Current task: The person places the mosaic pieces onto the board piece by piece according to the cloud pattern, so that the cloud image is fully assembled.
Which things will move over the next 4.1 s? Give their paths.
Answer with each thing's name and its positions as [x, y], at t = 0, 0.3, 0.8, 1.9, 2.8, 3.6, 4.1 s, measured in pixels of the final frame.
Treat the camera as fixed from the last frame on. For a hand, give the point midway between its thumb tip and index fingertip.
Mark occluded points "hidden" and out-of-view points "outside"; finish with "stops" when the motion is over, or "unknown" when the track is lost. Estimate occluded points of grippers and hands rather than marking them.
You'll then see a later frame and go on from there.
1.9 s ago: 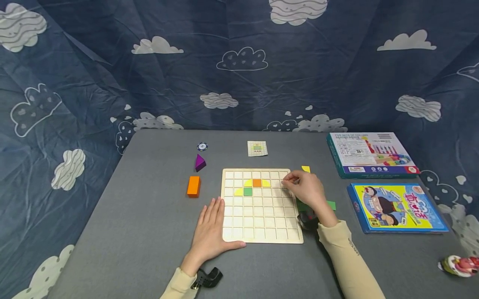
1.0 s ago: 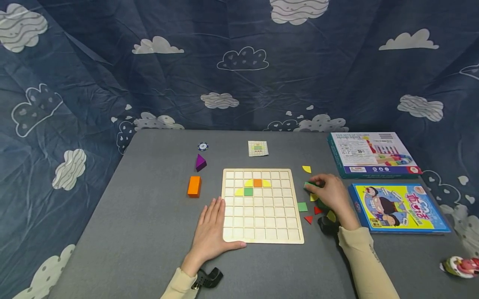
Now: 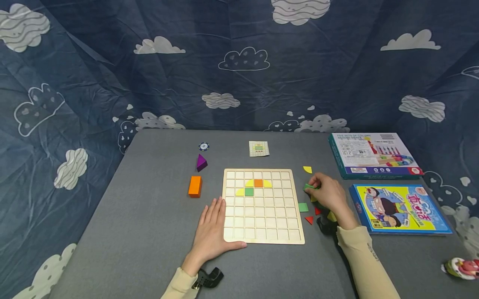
green square tile: [308, 186] [305, 185] [281, 189] [258, 192] stops
right hand: [315, 187] [311, 186] [289, 189] [267, 190] [267, 188] [268, 189] [286, 187]

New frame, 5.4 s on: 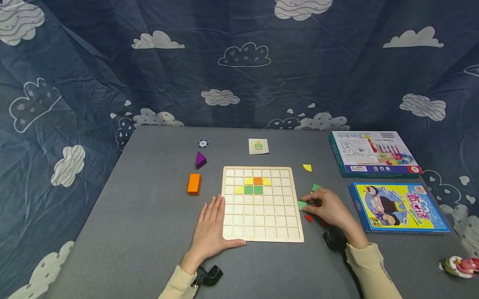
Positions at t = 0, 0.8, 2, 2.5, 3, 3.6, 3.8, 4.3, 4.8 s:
green square tile: [302, 205] [304, 206] [281, 194] [269, 190] stops
right hand: [307, 204] [311, 205] [289, 192] [278, 188] stops

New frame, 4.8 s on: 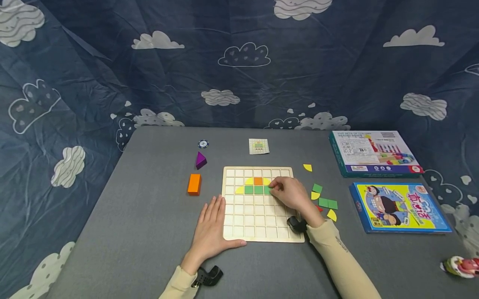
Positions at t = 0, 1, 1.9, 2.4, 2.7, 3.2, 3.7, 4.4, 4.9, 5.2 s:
yellow quarter-circle tile: [332, 215] hidden [331, 214] [331, 214] [331, 214] [329, 212] [304, 198] [279, 188] stops
right hand: [277, 189] [324, 201] [337, 214] [336, 215] [336, 215] [334, 211] [310, 198] [287, 189] stops

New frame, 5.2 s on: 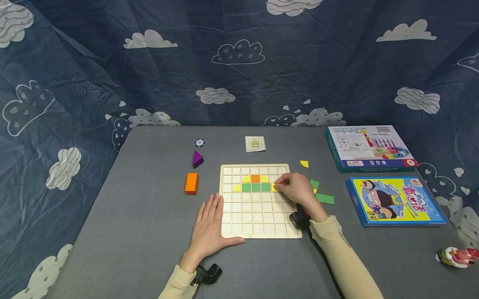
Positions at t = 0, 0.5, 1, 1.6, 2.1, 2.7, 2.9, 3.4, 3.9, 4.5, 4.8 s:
yellow quarter-circle tile: [305, 164] [305, 164] [305, 164] [305, 164] [304, 163] [305, 164] [305, 165] [303, 167] [290, 172] [254, 186] [242, 188]
right hand: [282, 185] [282, 186] [287, 188] [307, 172] [312, 164] [312, 166] [312, 166] [311, 168] [296, 173] [263, 188] [252, 190]

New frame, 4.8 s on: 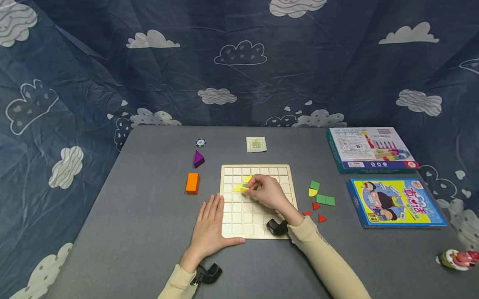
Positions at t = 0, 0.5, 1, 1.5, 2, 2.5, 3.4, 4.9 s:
yellow quarter-circle tile: [243, 189] [238, 193] stops
right hand: [253, 190] [247, 193] [247, 194] [246, 196] [248, 195] [280, 182] [321, 181] [312, 181]

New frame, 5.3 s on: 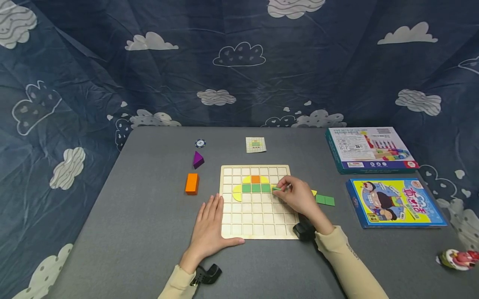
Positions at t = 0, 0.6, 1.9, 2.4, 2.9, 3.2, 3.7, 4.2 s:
green square tile: [277, 190] [250, 197] stops
right hand: [282, 190] [258, 196] [255, 194] [255, 195] [268, 195] [291, 190] [318, 193] [327, 198]

